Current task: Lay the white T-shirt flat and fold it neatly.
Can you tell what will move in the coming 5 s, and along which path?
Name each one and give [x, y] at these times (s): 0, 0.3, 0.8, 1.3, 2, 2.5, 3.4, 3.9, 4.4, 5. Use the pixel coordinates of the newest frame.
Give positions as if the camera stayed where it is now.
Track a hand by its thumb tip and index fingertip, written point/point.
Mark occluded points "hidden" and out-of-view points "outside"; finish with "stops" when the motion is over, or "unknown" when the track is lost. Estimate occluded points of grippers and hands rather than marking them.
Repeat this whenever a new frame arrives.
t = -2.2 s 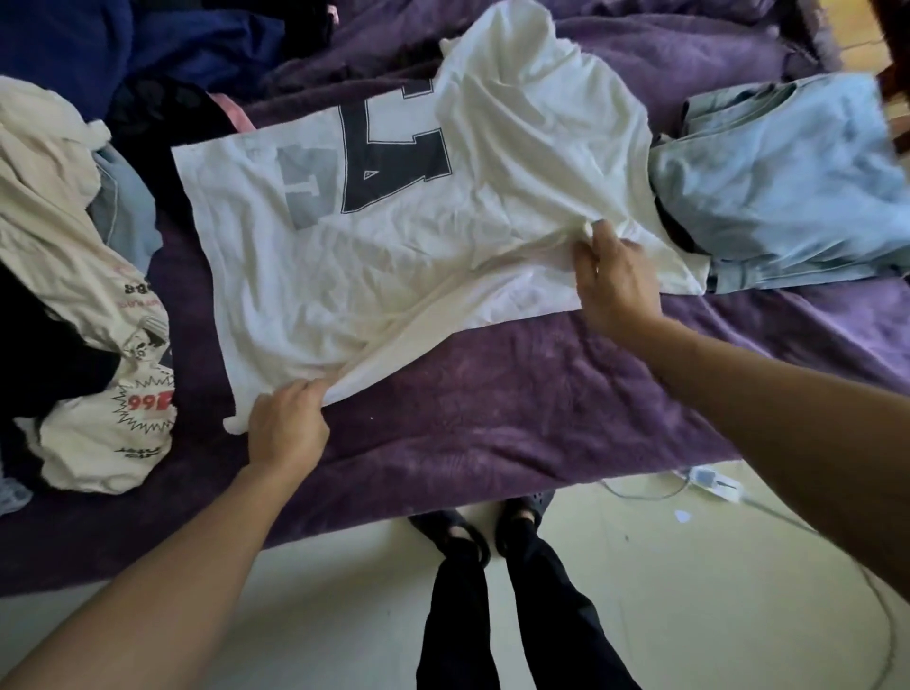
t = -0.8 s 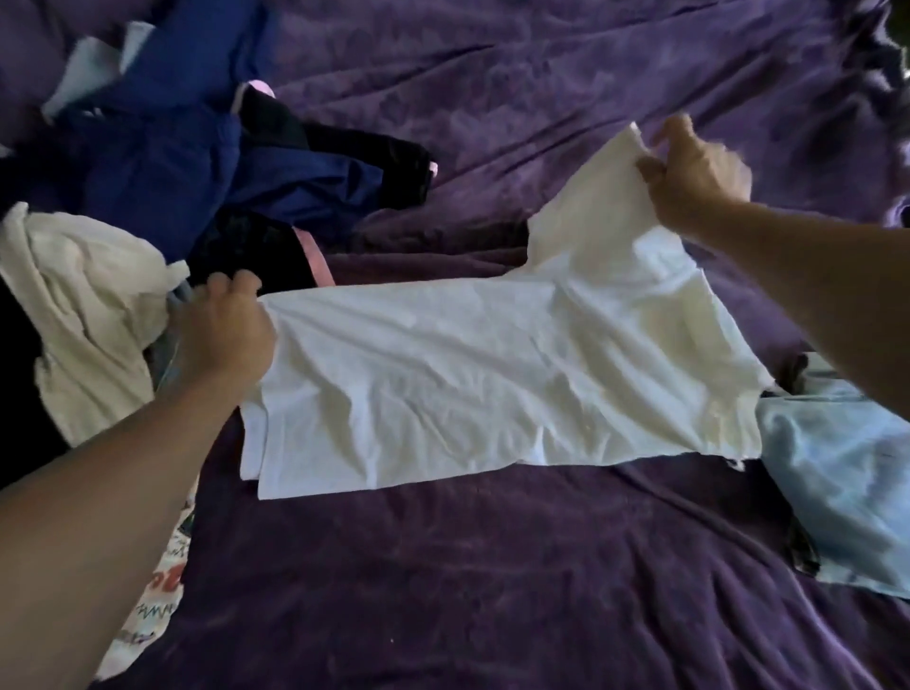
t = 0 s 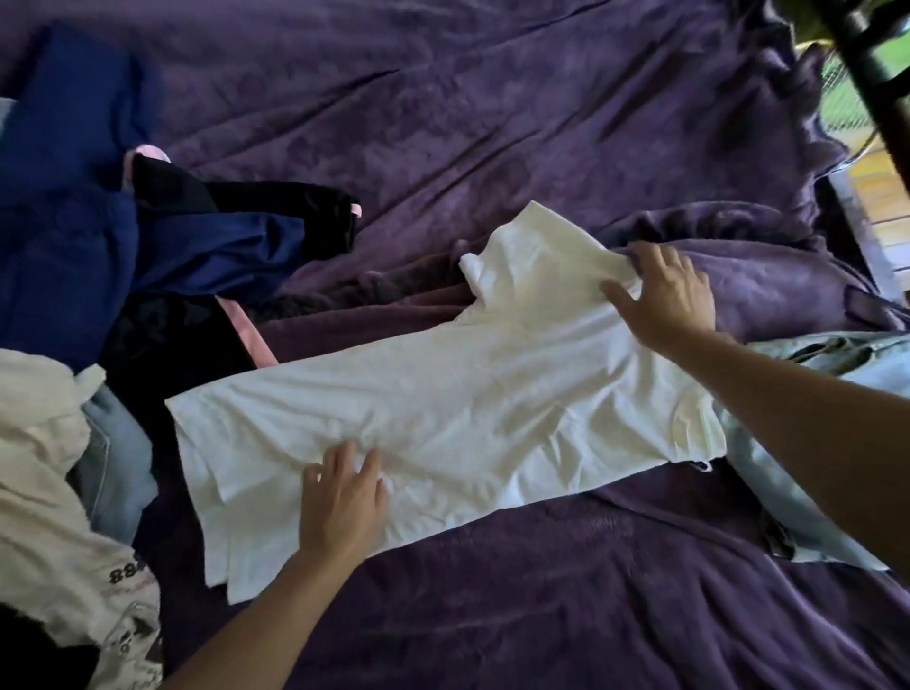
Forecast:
white T-shirt with dark letter print: [462, 413] [486, 417] [486, 411] [484, 421] [481, 436] [496, 437] [379, 455] [367, 449] [334, 466] [245, 512]
left hand: [371, 500]/[369, 470] [459, 391]/[482, 358] [478, 306]/[476, 292] [489, 278]/[467, 254] [532, 311]/[490, 260] [514, 383]/[531, 358] [308, 455]/[310, 419] [349, 496]/[359, 456] [274, 518]/[288, 488] [109, 547]/[111, 531]
right hand: [607, 283]/[634, 257] [530, 245]/[557, 217] [630, 344]/[617, 351] [567, 254]/[583, 241] [616, 342]/[613, 299] [663, 342]/[677, 323] [462, 351]/[456, 365] [479, 382]/[516, 361] [387, 382]/[420, 359] [261, 447]/[255, 429]

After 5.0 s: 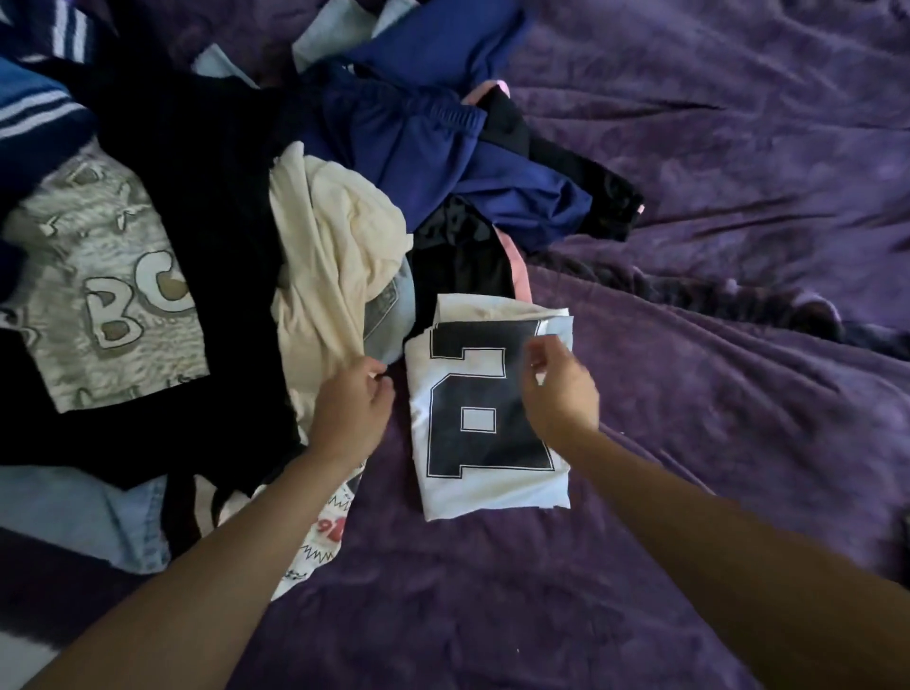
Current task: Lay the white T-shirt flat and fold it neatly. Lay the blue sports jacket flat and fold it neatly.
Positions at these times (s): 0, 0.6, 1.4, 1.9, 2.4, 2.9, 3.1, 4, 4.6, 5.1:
white T-shirt with dark letter print: [486, 410] [480, 375] [493, 383] [499, 400] [677, 493] outside outside outside outside hidden
left hand: [384, 381]/[382, 369] [456, 309]/[466, 267] [430, 465]/[437, 461] [534, 338]/[534, 291] [608, 397]/[588, 386] outside outside outside [565, 582]/[553, 566] [166, 560]/[171, 548]
right hand: [528, 364]/[525, 348] [536, 337]/[540, 295] [533, 417]/[561, 378] [525, 449]/[560, 408] [666, 524]/[692, 473] outside outside outside [718, 632]/[717, 618] [379, 535]/[393, 507]

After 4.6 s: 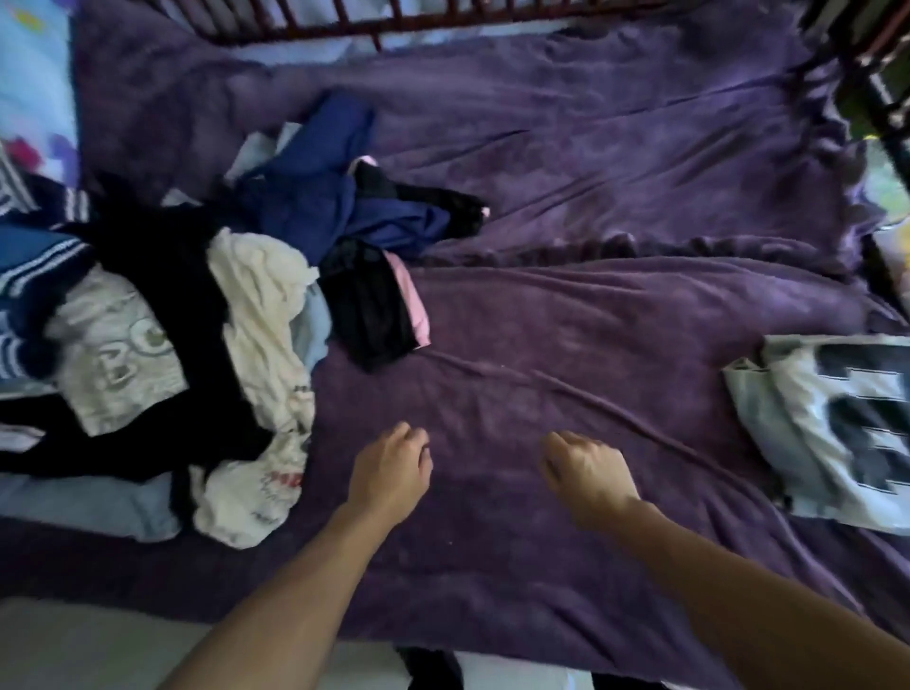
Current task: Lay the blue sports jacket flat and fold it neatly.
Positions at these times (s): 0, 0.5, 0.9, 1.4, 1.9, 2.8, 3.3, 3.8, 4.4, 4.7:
blue sports jacket: [36, 270] [36, 270] [36, 270] [36, 270] outside outside outside [75, 375] outside outside
beige letter-patterned garment: [117, 349] [117, 349] [117, 349] [96, 354] [79, 401] outside stops
left hand: [428, 446]/[425, 444] [157, 484]/[162, 481] [132, 456]/[121, 420] [92, 423]/[100, 419] [48, 432]/[34, 398] outside outside outside outside outside
right hand: [541, 454]/[548, 451] [290, 436]/[302, 423] [187, 427]/[176, 382] [150, 386]/[165, 392] [209, 444]/[213, 455] outside outside [201, 413]/[222, 405] [76, 541]/[89, 534] [42, 457]/[59, 440]

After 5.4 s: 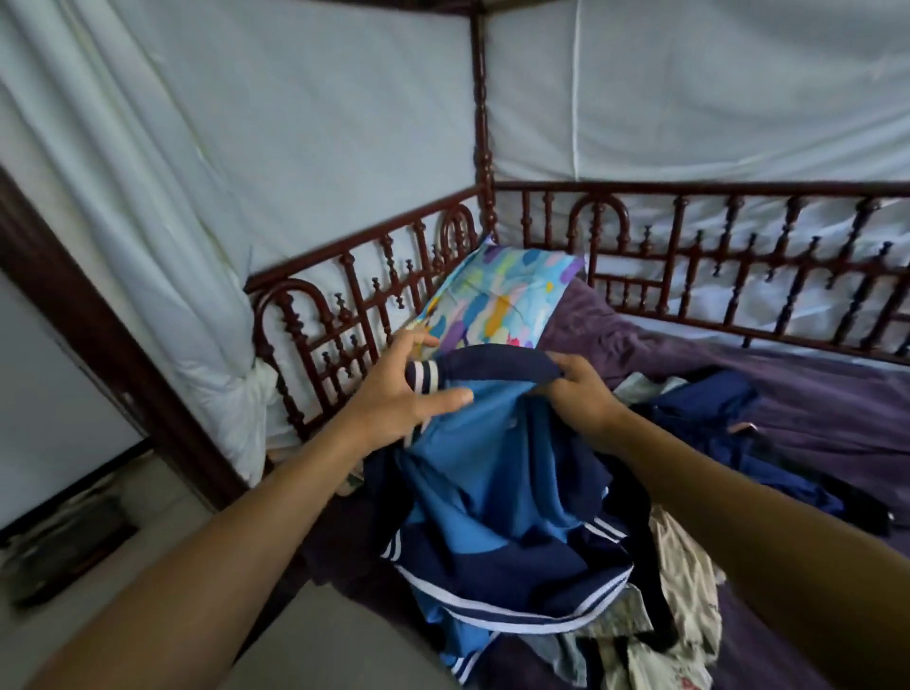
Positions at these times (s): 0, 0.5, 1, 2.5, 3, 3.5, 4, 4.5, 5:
blue sports jacket: [498, 477] [685, 520] [651, 475] outside outside outside outside outside outside
left hand: [467, 398]/[442, 353] [563, 501]/[567, 512] [626, 241]/[632, 244] outside outside outside [787, 566]/[754, 531] [790, 532]/[775, 515] outside
right hand: [526, 388]/[510, 380] [799, 338]/[775, 322] [751, 454]/[743, 422] outside outside outside outside outside outside

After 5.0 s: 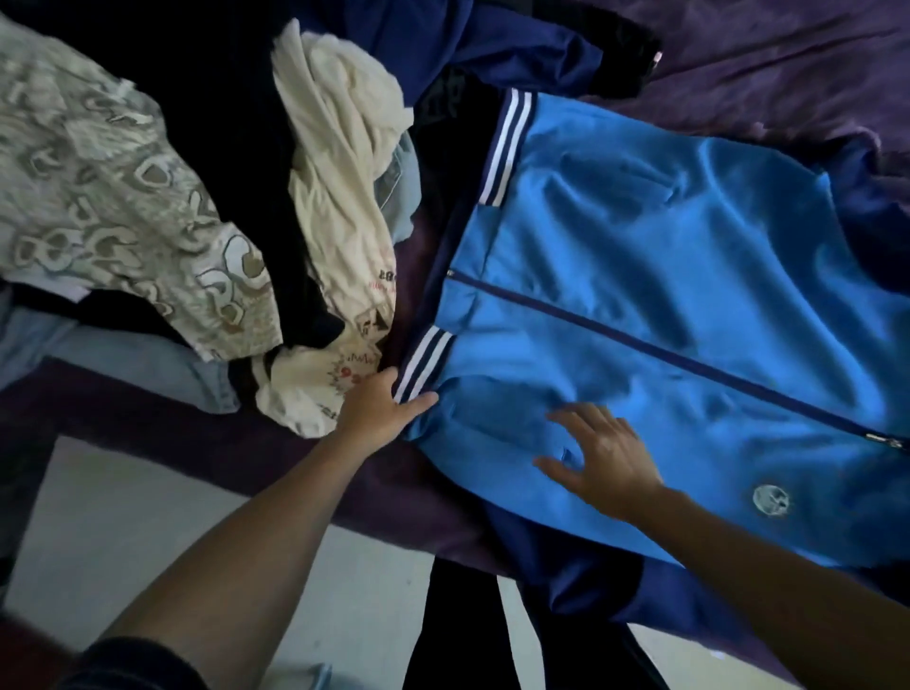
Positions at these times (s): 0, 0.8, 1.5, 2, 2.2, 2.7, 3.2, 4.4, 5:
blue sports jacket: [654, 349] [677, 368] [679, 387] [683, 372] [684, 368] [682, 375] [694, 372] [714, 359] [712, 368]
left hand: [433, 393]/[408, 399] [424, 475]/[437, 457] [537, 571]/[531, 573] [432, 433]/[418, 384] [455, 464]/[460, 400] [504, 375]/[515, 331] [614, 292]/[611, 248] [603, 203]/[600, 183] [741, 142]/[755, 149]
right hand: [541, 467]/[554, 422] [550, 554]/[538, 551] [698, 537]/[689, 520] [700, 575]/[742, 538] [758, 546]/[762, 543] [818, 455]/[845, 424] outside [843, 173]/[855, 162] [818, 297]/[830, 294]

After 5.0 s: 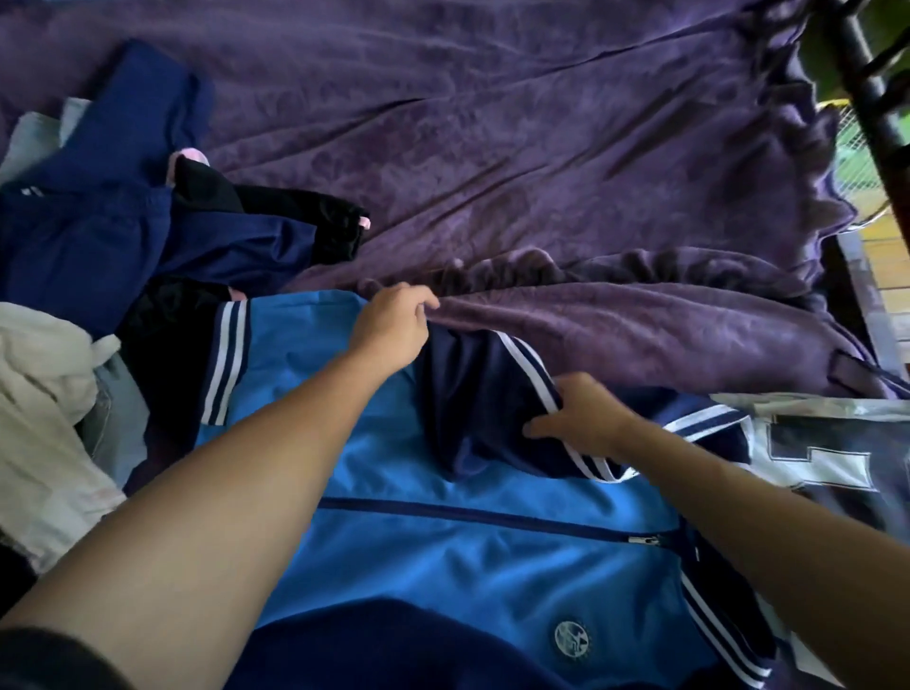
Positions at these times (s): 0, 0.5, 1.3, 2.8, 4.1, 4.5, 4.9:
blue sports jacket: [476, 512] [482, 515] [480, 519] [446, 511] [445, 600] [434, 606] [445, 616]
left hand: [412, 305]/[435, 302] [462, 298]/[447, 302] [440, 392]/[456, 386] [294, 351]/[260, 283] outside outside/[343, 638] outside/[319, 663]
right hand: [522, 431]/[537, 420] [642, 373]/[652, 373] [630, 483]/[619, 441] [546, 383]/[562, 345] outside [674, 669]/outside [670, 678]/[705, 681]

